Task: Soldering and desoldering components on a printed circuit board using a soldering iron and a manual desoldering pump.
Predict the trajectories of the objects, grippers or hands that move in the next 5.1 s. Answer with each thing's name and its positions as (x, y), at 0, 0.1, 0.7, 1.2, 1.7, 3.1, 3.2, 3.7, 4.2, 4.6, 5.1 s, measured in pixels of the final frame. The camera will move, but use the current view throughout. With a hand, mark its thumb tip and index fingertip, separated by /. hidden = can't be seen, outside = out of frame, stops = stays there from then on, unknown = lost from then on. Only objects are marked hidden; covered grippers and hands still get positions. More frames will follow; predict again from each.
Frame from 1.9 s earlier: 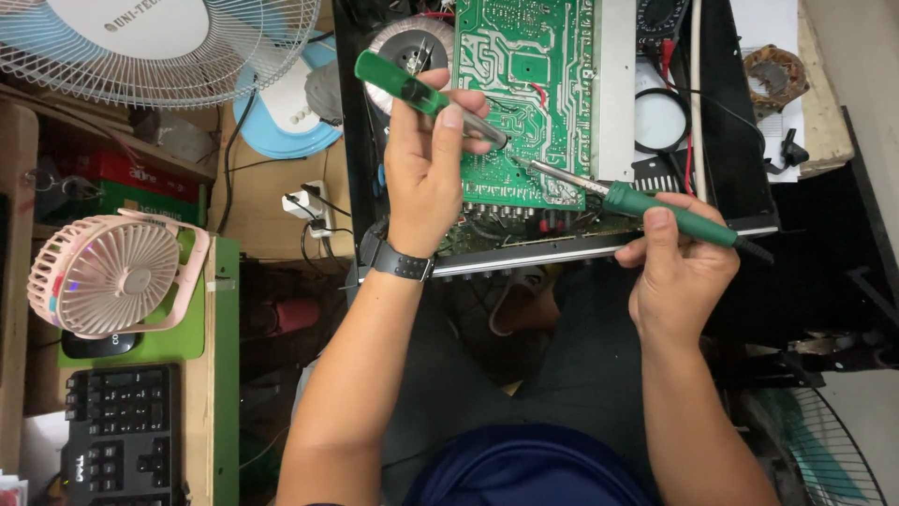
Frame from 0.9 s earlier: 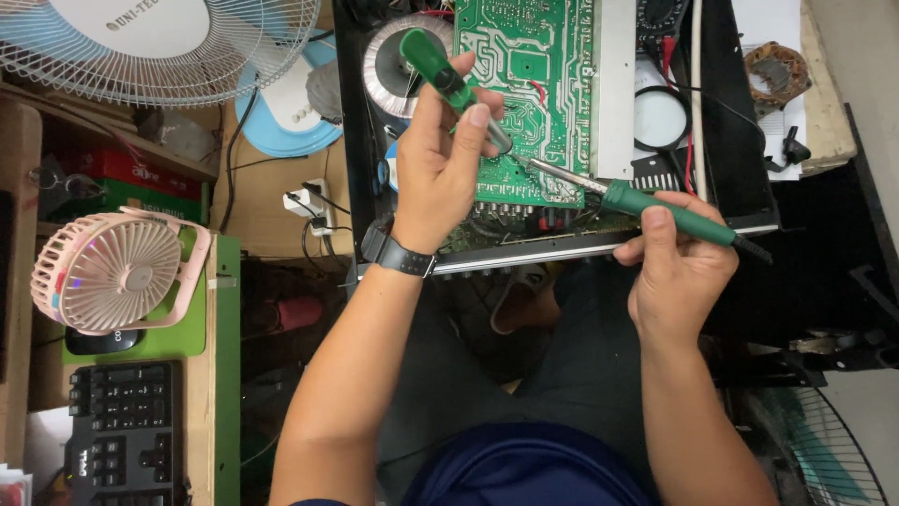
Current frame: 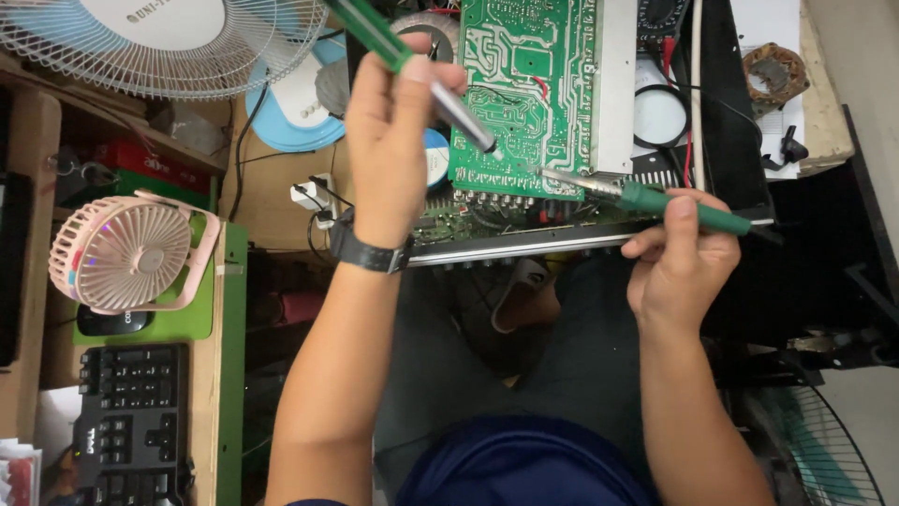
green-handled soldering iron: (655, 201) (653, 206) (667, 212) (716, 218) (733, 226) (875, 82) (868, 77) (829, 79) stops
green and silver desoldering pump: (414, 70) (396, 83) (407, 184) (430, 241) (443, 268) (515, 190) (525, 189) (492, 164) (491, 136) (356, 160) (315, 131)
metal tweezers: (424, 63) (424, 63) (424, 63) (424, 63) (424, 63) (424, 63) (424, 63) (424, 63) (424, 63) (424, 63) (412, 84)
left hand: (422, 66)/(430, 46) (390, 74)/(405, 53) (314, 98)/(423, 196) (397, 133)/(457, 217) (437, 182)/(482, 207) (469, 149)/(523, 158) (481, 152)/(533, 160) (482, 157)/(504, 114) (529, 174)/(507, 116) (326, 128)/(332, 82) (361, 135)/(338, 102)
right hand: (685, 198)/(670, 198) (693, 199)/(673, 203) (712, 204)/(692, 210) (778, 222)/(750, 225) (804, 233)/(770, 235) (875, 74)/(885, 78) (869, 68)/(885, 69) (780, 138)/(878, 93) (555, 213)/(548, 190) (540, 216)/(528, 212) (395, 110)/(383, 110)

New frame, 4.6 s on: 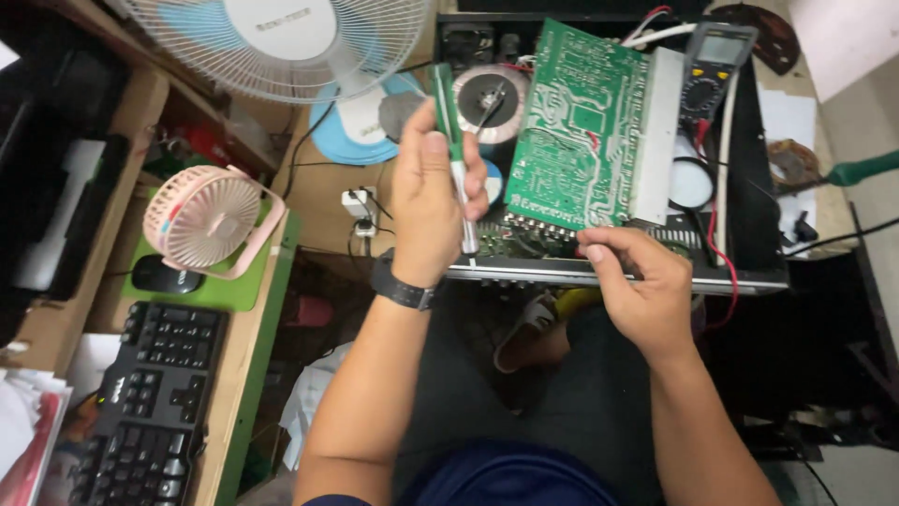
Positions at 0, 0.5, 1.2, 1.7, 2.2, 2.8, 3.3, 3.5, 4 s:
green and silver desoldering pump: (457, 162) (433, 131) (457, 183) (478, 194) (487, 161) stops
metal tweezers: (492, 107) (481, 119) (515, 79) (617, 174) (602, 202) (578, 224) stops
left hand: (431, 133)/(442, 99) (457, 145)/(445, 115) (466, 195)/(471, 191) (506, 247)/(486, 198) (521, 167)/(497, 137) (532, 181)/(530, 142) (538, 186)/(544, 160) stops
right hand: (593, 240)/(584, 235) (484, 131)/(474, 130) (518, 67)/(517, 50) (627, 186)/(643, 179) (615, 192)/(610, 178) (581, 208)/(581, 201) stops

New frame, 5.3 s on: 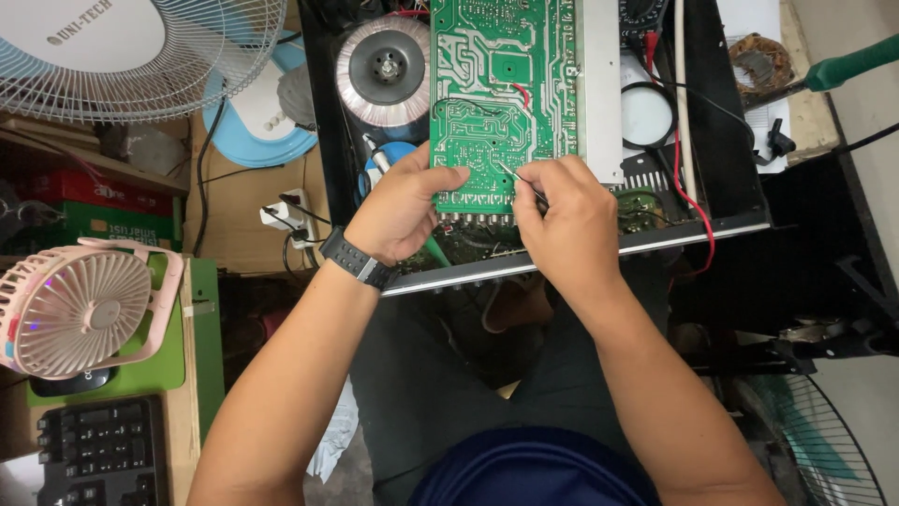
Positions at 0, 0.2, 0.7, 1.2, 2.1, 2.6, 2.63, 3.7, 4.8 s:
metal tweezers: (525, 184) (525, 183) (514, 175) (523, 182) (524, 181) (523, 177) (523, 177) (522, 178) (507, 173)

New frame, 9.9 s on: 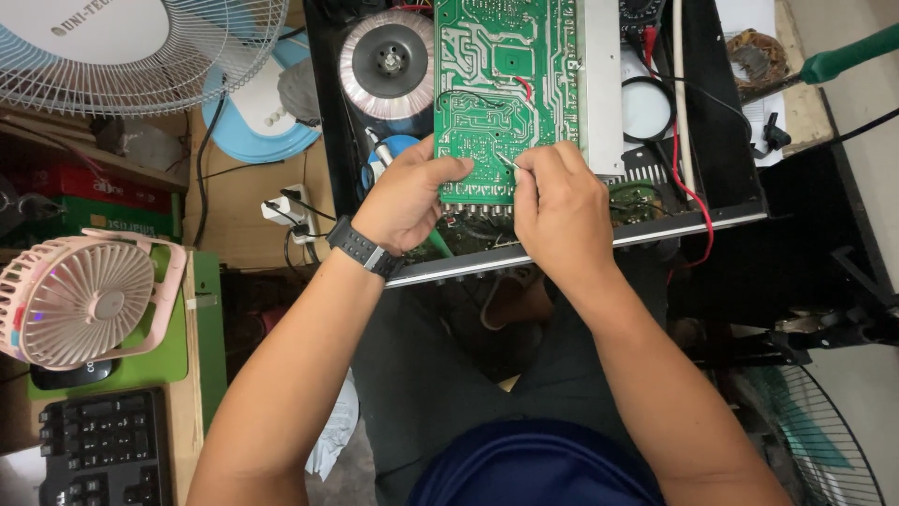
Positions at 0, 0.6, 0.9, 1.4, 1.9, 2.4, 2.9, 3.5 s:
metal tweezers: (513, 163) (529, 159) (547, 169) (554, 164) (562, 160) (569, 155) (589, 170) hidden
left hand: (469, 163)/(474, 131) (469, 163)/(475, 132) (468, 160)/(473, 136) (467, 163)/(472, 140) (469, 162)/(475, 140) (467, 155)/(472, 148) (404, 130)/(436, 144) (432, 126)/(441, 131)
right hand: (525, 170)/(520, 168) (531, 163)/(526, 155) (527, 166)/(524, 148) (535, 168)/(508, 157) (531, 171)/(506, 164) (551, 171)/(542, 130) (559, 172)/(557, 155) (576, 104)/(611, 104)

